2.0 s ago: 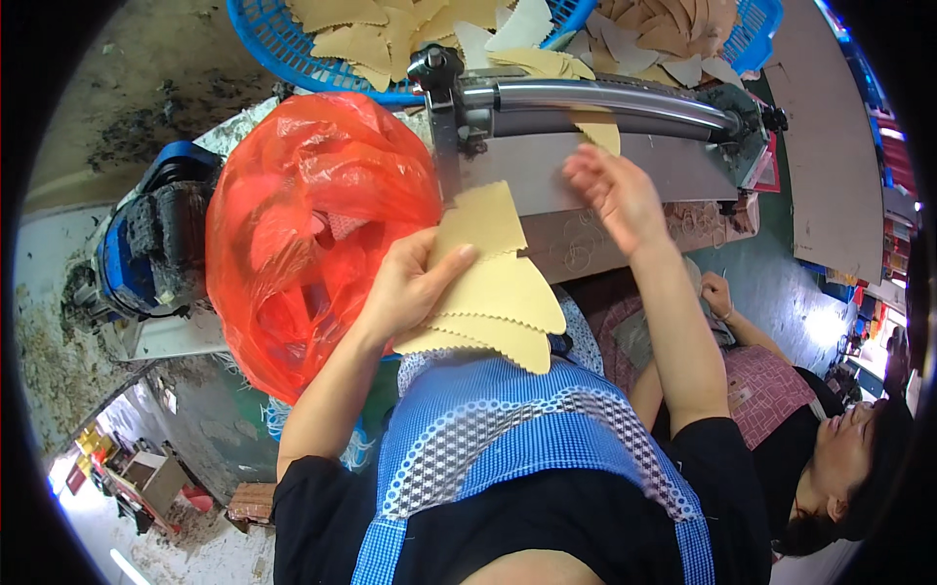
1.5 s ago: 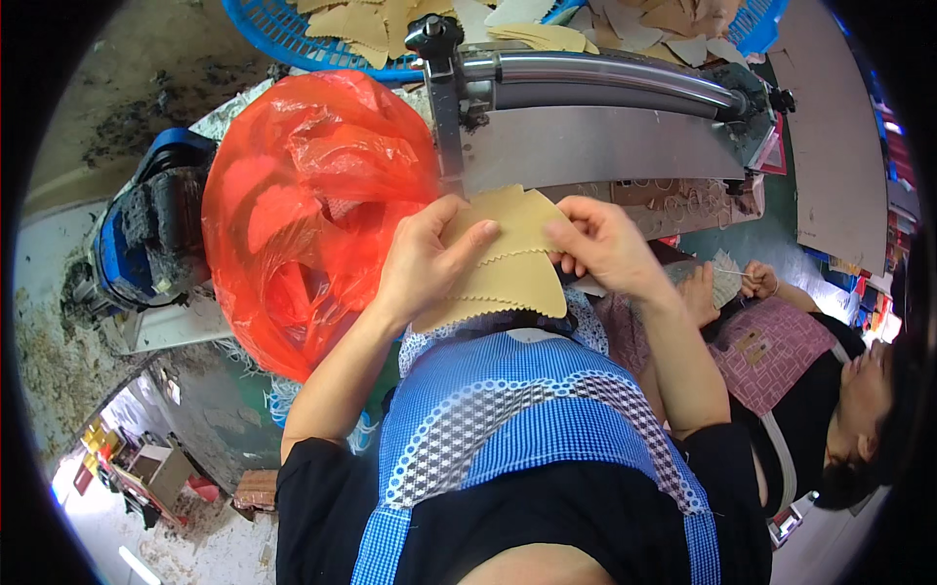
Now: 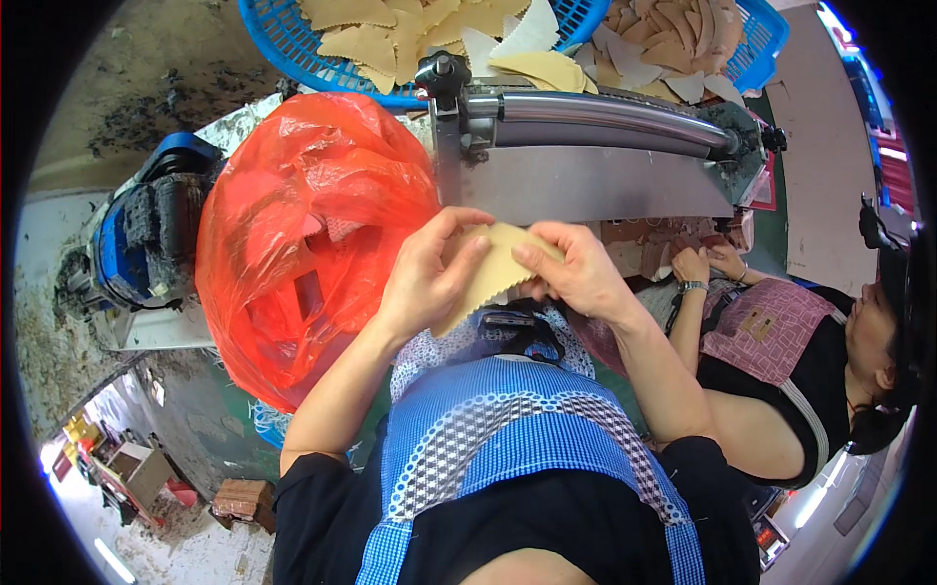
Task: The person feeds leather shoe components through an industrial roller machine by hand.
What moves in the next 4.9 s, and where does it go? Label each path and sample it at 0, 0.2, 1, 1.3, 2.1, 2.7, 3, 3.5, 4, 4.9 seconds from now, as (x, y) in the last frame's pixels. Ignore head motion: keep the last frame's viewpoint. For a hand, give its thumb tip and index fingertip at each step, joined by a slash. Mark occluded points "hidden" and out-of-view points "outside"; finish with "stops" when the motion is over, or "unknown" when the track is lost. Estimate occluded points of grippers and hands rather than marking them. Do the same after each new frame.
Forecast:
small stack of tan leather pieces: (490, 266) (562, 188) (535, 67) (575, 65) (530, 71) outside (395, 6) (395, 6) hidden hidden
left hand: (479, 242)/(481, 216) (435, 236)/(426, 210) (415, 43)/(414, 43) (486, 55)/(478, 67) (504, 81)/(511, 70) (399, 3)/outside (396, 54)/(408, 23) (423, 54)/(427, 46) (351, 80)/(363, 50) (454, 287)/(446, 254)
right hand: (527, 255)/(520, 266) (602, 195)/(582, 205) (550, 67)/(552, 67) (595, 59)/(589, 65) (539, 72)/(530, 76) outside (577, 72)/(584, 68) (575, 89)/(565, 88) (428, 12)/(412, 6) (501, 275)/(502, 293)

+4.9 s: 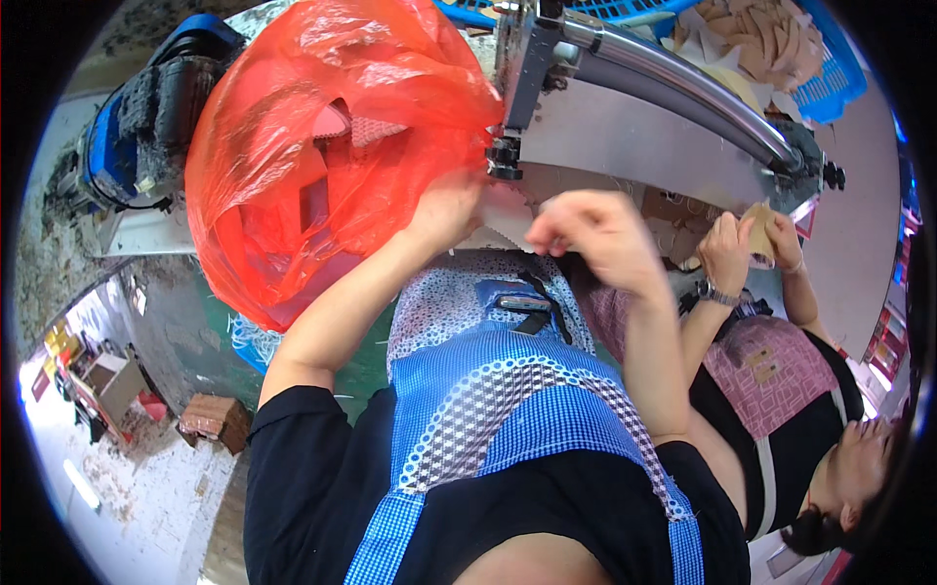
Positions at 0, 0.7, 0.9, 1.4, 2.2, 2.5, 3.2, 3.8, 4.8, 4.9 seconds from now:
thick stack of tan and white leather pieces: (501, 222) (504, 231) (501, 248) (527, 265) (566, 252) (581, 300) (590, 241) (542, 248) (550, 262) (544, 261)
left hand: (479, 223)/(479, 185) (478, 233)/(478, 212) (480, 254)/(476, 233) (505, 270)/(506, 243) (540, 269)/(533, 241) (583, 314)/(578, 280) (555, 242)/(548, 209) (556, 277)/(556, 233) (507, 290)/(506, 252) (510, 288)/(509, 248)
right hand: (557, 218)/(549, 239) (523, 250)/(541, 223) (517, 261)/(530, 242) (554, 278)/(552, 270) (636, 272)/(628, 254) (631, 256)/(592, 258) (616, 259)/(611, 249) (550, 301)/(598, 259) (615, 272)/(618, 279) (618, 268)/(619, 271)

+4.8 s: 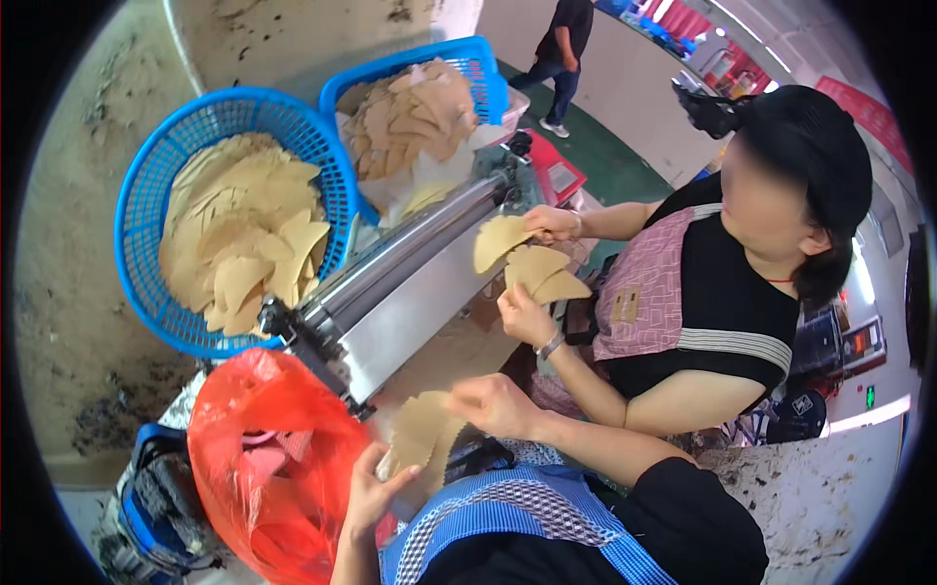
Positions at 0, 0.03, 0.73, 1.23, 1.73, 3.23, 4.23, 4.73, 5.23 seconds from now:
thick stack of tan and white leather pieces: (422, 436) (416, 439) (388, 445) (386, 446) (379, 426) (397, 448) (393, 435) stops
tan serrated leather piece: hidden hidden (392, 288) (322, 265) hidden hidden hidden hidden hidden
tan serrated leather piece: hidden hidden hidden (380, 298) (309, 281) hidden hidden hidden hidden
left hand: (421, 469)/(405, 452) (419, 467)/(403, 448) (371, 454)/(369, 441) (355, 437)/(362, 426) (373, 416)/(362, 400) (372, 426)/(374, 412) (374, 425)/(369, 410) (362, 418)/(356, 405) (366, 414)/(367, 423)
right hand: (449, 406)/(463, 404) (447, 404)/(457, 401) (402, 304)/(393, 307) (402, 292)/(396, 306) (387, 366)/(390, 347) (429, 354)/(444, 372) (400, 356)/(400, 355) (402, 372)/(409, 377) (394, 372)/(401, 374)

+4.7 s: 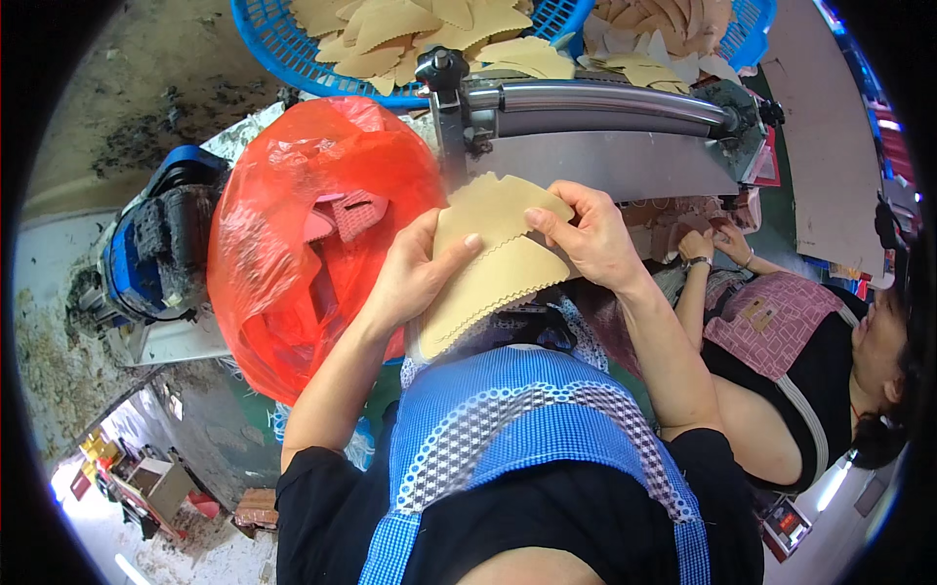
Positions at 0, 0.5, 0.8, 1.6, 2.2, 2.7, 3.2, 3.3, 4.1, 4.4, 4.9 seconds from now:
thick stack of tan and white leather pieces: (486, 285) (486, 276) (486, 303) (478, 273) (487, 265) (486, 313) (480, 316) (488, 314) (485, 279) stops
tan serrated leather piece: hidden hidden (507, 221) (577, 118) hidden hidden hidden hidden hidden hidden hidden
tan serrated leather piece: hidden hidden hidden hidden hidden (510, 239) (515, 219) (514, 210) (577, 151) hidden hidden
left hand: (472, 242)/(467, 220) (478, 240)/(467, 248) (479, 252)/(483, 238) (474, 238)/(467, 246) (479, 236)/(472, 237) (493, 254)/(498, 249) (484, 260)/(497, 250) (494, 259)/(500, 236) (481, 252)/(479, 234) (493, 247)/(492, 248) (486, 250)/(489, 247)
right hand: (547, 220)/(545, 228) (541, 215)/(542, 220) (566, 209)/(564, 223) (565, 182)/(556, 177) (533, 214)/(530, 214) (550, 214)/(560, 243) (566, 214)/(557, 239) (567, 211)/(555, 234) (595, 171)/(587, 186) (532, 230)/(538, 230) (584, 204)/(581, 205)

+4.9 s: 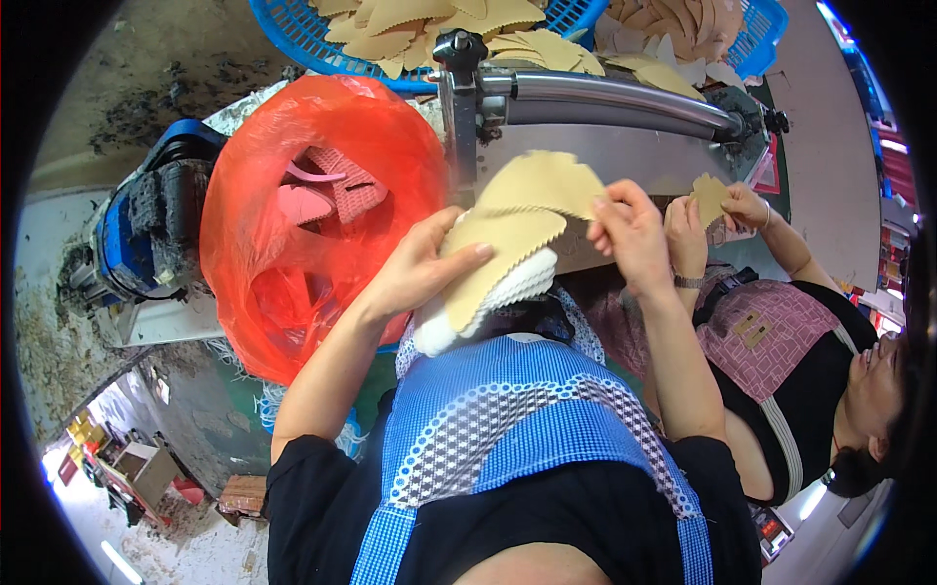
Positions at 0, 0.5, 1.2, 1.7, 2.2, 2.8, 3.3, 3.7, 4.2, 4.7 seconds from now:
thick stack of tan and white leather pieces: (490, 271) (490, 259) (495, 265) (497, 250) (521, 239) (498, 245) (520, 259) (523, 261) (507, 261) (508, 263)
tan serrated leather piece: hidden hidden (507, 235) (593, 145) hidden hidden hidden hidden hidden hidden
left hand: (491, 237)/(492, 235) (496, 218)/(499, 219) (498, 249)/(485, 195) (486, 244)/(477, 194) (468, 218)/(496, 182) (479, 233)/(477, 217) (496, 223)/(496, 226) (502, 233)/(502, 232) (487, 240)/(488, 236) (486, 249)/(486, 246)
right hand: (590, 198)/(586, 199) (540, 212)/(542, 193) (551, 193)/(542, 183) (608, 153)/(603, 155) (558, 215)/(555, 211) (608, 167)/(596, 171) (565, 192)/(566, 199) (614, 182)/(605, 184) (607, 174)/(601, 174) (611, 162)/(599, 165)

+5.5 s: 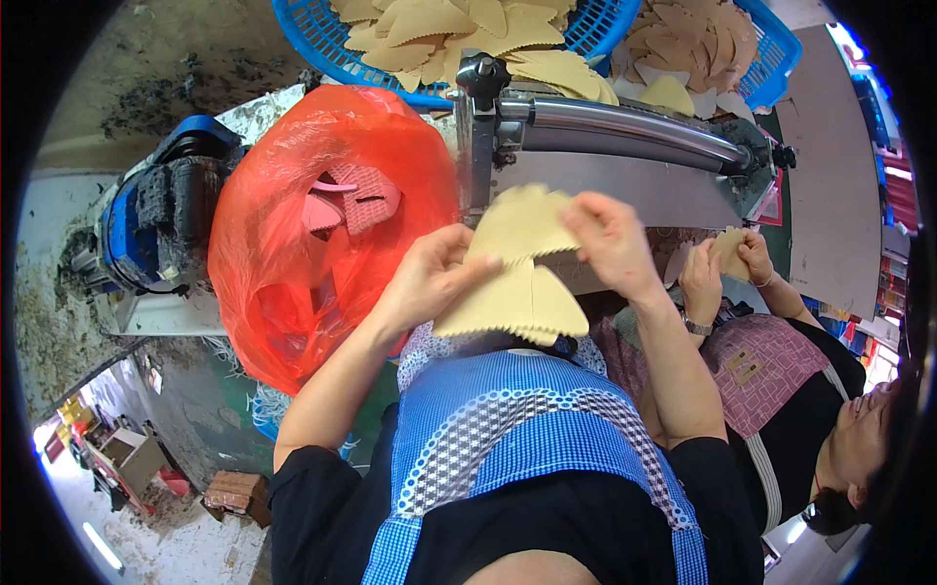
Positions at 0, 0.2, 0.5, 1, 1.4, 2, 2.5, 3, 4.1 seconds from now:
thick stack of tan and white leather pieces: (509, 303) (513, 267) (525, 269) (514, 275) (517, 247) hidden hidden hidden hidden
tan serrated leather piece: (523, 224) (605, 154) hidden hidden hidden hidden hidden hidden hidden
loose pile of tan leather pieces: (561, 75) (561, 75) (561, 75) (561, 75) (561, 75) (555, 71) (570, 71) outside hidden
left hand: (492, 266)/(488, 259) (488, 258)/(485, 255) (503, 264)/(505, 258) (492, 257)/(492, 253) (489, 239)/(486, 223) (467, 272)/(468, 264) (428, 283)/(430, 276) (407, 298)/(409, 294) (474, 288)/(470, 260)
right hand: (573, 214)/(565, 214) (617, 175)/(600, 175) (559, 224)/(563, 233) (570, 208)/(561, 212) (566, 217)/(557, 228) (599, 52)/(615, 60) (586, 66)/(586, 73) outside (574, 242)/(565, 249)

